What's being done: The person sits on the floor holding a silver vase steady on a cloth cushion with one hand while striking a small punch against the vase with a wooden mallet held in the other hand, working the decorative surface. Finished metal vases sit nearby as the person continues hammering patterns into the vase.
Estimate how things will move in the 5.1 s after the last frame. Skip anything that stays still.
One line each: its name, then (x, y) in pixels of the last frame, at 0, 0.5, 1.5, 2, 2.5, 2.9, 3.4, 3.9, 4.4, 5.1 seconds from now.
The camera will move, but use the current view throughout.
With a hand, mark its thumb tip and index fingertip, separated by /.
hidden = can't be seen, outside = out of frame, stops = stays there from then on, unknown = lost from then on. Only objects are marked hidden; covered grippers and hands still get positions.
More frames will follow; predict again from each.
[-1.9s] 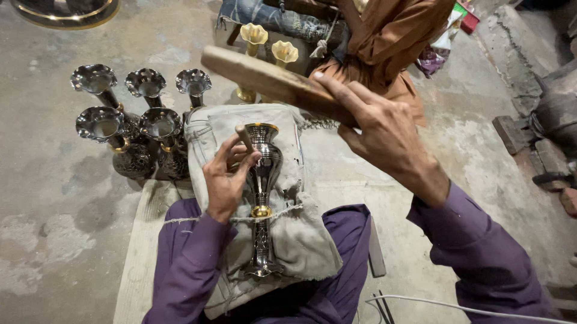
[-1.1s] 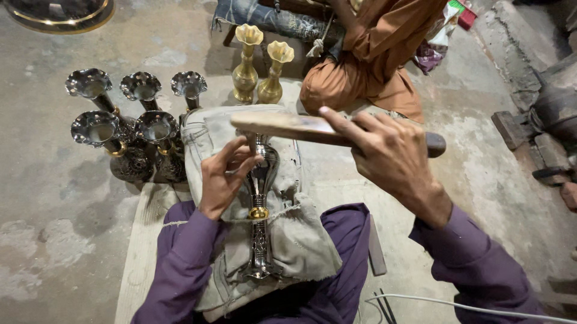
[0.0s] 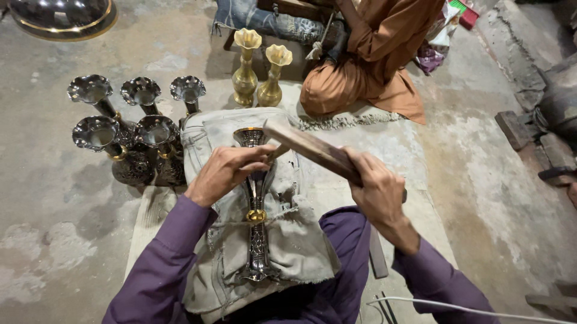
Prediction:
long wooden mallet: (335, 160) (339, 181) (324, 139) (334, 125) (341, 132) (341, 145) (346, 152) (342, 161) (339, 135) (322, 123)
small metal punch: (275, 154) (268, 162) (252, 139) (258, 140) (265, 134) (279, 140) (282, 143) (285, 145) (255, 135) (247, 149)
left hand: (265, 168)/(274, 147) (261, 161)/(274, 156) (259, 149)/(249, 126) (261, 150)/(255, 128) (262, 149)/(262, 123) (272, 154)/(277, 131) (275, 159)/(283, 132) (273, 160)/(286, 136) (261, 150)/(252, 126) (257, 151)/(244, 132)
right hand: (353, 177)/(348, 153) (343, 196)/(348, 178) (342, 157)/(335, 124) (357, 132)/(329, 103) (361, 151)/(348, 114) (356, 172)/(348, 134) (358, 180)/(355, 142) (355, 193)/(355, 158) (358, 154)/(346, 121) (340, 118)/(303, 102)

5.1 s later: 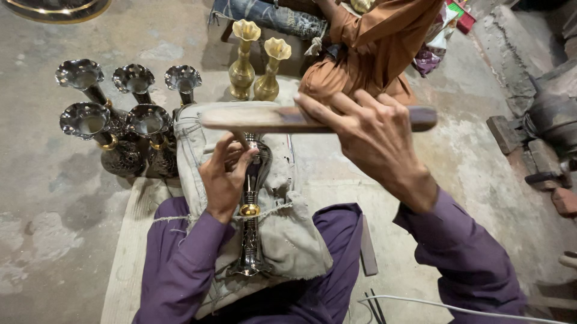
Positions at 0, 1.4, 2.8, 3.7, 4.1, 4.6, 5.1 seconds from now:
long wooden mallet: (319, 120) (324, 132) (356, 169) (337, 118) (334, 126) (336, 125) (335, 142)
small metal punch: (243, 143) (263, 138) (282, 151) (257, 139) (257, 138) (252, 140) (253, 152)
left hand: (253, 146)/(240, 125) (261, 149)/(267, 129) (270, 164)/(282, 144) (256, 151)/(256, 126) (257, 150)/(254, 126) (258, 149)/(250, 124) (258, 147)/(258, 136)
right hand: (338, 115)/(301, 97) (345, 146)/(329, 115) (341, 183)/(349, 168) (361, 135)/(348, 99) (355, 130)/(326, 104) (358, 125)/(323, 103) (356, 142)/(335, 123)

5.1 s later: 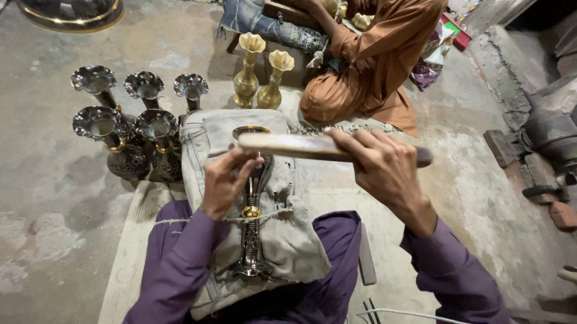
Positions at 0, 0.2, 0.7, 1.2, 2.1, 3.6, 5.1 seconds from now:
long wooden mallet: (334, 149) (335, 139) (341, 129) (319, 135) (317, 138) (326, 161) (322, 202)
small metal punch: (255, 157) (256, 147) (266, 150) (248, 152) (256, 153) (270, 154) (207, 164)
left hand: (260, 153)/(261, 142) (258, 160)/(258, 134) (258, 164)/(264, 141) (255, 160)/(250, 137) (256, 163)/(255, 139) (262, 166)/(268, 147) (220, 175)/(208, 160)
right hand: (355, 150)/(335, 131) (353, 163)/(348, 127) (355, 159)/(358, 120) (343, 150)/(325, 112) (341, 159)/(331, 120) (342, 179)/(333, 148) (328, 220)/(325, 194)

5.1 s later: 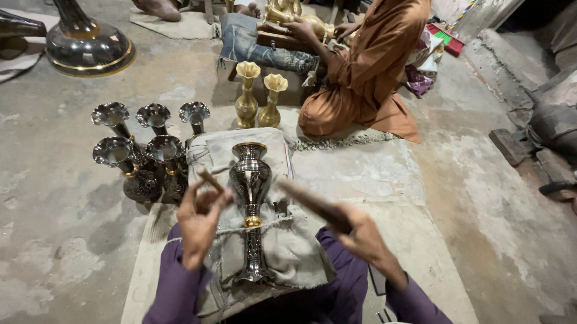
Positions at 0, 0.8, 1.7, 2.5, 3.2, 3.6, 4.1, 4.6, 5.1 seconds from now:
long wooden mallet: (326, 212) (247, 284) (352, 204) (341, 178) (339, 174) (330, 181) (340, 181) (346, 185) (337, 203)
small metal punch: (213, 183) (225, 214) (234, 149) (283, 160) (284, 162) (284, 164) (284, 166) (286, 169) (289, 171)
left hand: (225, 193)/(214, 179) (240, 223)/(226, 207) (240, 165)/(234, 138) (272, 172)/(289, 154) (274, 172)/(288, 155) (274, 176)/(288, 158) (273, 177)/(288, 161) stops
right hand: (334, 230)/(328, 204) (280, 278)/(262, 264) (316, 223)/(325, 218) (319, 208)/(329, 204) (321, 203)/(328, 196) (322, 207)/(332, 197) (325, 209)/(332, 202) (328, 212)/(337, 203) (327, 222)/(339, 210)

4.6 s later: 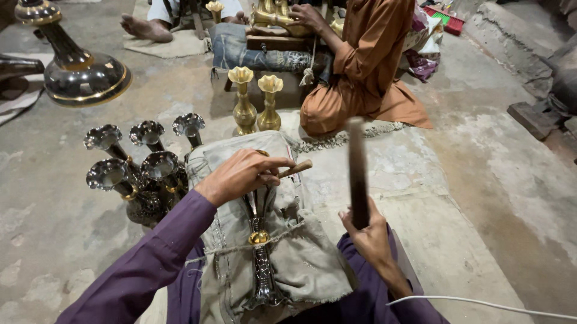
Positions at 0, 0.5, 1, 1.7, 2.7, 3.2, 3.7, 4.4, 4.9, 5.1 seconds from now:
long wooden mallet: (359, 182) (352, 202) (349, 200) (353, 203) (363, 196) (347, 198) (381, 159) (372, 130) (333, 100) (339, 105)
small metal punch: (292, 171) (295, 173) (296, 179) (294, 181) (276, 162) (292, 152) (298, 159) (291, 150) (266, 148) (265, 148)
left hand: (279, 182)/(294, 160) (282, 184)/(297, 165) (280, 187)/(297, 171) (276, 190)/(296, 173) (271, 175)/(282, 156) (284, 172)/(295, 146) (285, 174)/(300, 151) (283, 168)/(289, 143) (272, 162)/(265, 138) (269, 163)/(263, 141)
right hand: (343, 213)/(351, 202) (343, 223)/(355, 210) (347, 226)/(357, 212) (355, 226)/(365, 215) (360, 220)/(370, 209) (353, 222)/(353, 190) (377, 193)/(386, 161) (378, 166)/(379, 130) (365, 130)/(343, 82) (360, 115)/(327, 81)

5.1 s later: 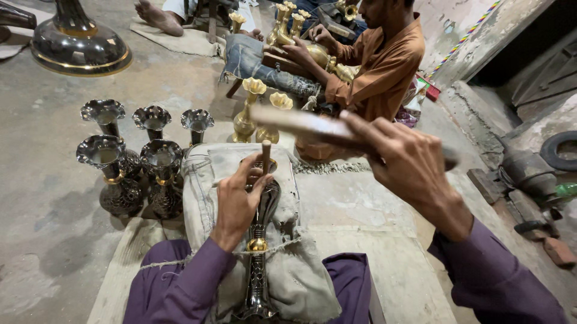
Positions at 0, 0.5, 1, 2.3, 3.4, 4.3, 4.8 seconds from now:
long wooden mallet: (352, 135) (335, 135) (335, 137) (348, 184) (329, 115) (320, 126) (276, 115)
small metal punch: (266, 160) (253, 164) (256, 164) (296, 174) (265, 164) (243, 168) (243, 170)
left hand: (267, 176)/(265, 153) (264, 176)/(252, 155) (265, 176)/(257, 159) (281, 188)/(296, 169) (267, 179)/(264, 156) (254, 182)/(240, 160) (256, 183)/(241, 163)
right hand: (368, 148)/(347, 112) (352, 143)/(326, 110) (341, 137)/(314, 118) (361, 210)/(366, 181) (362, 149)/(337, 102) (336, 139)/(310, 104) (293, 141)/(284, 94)

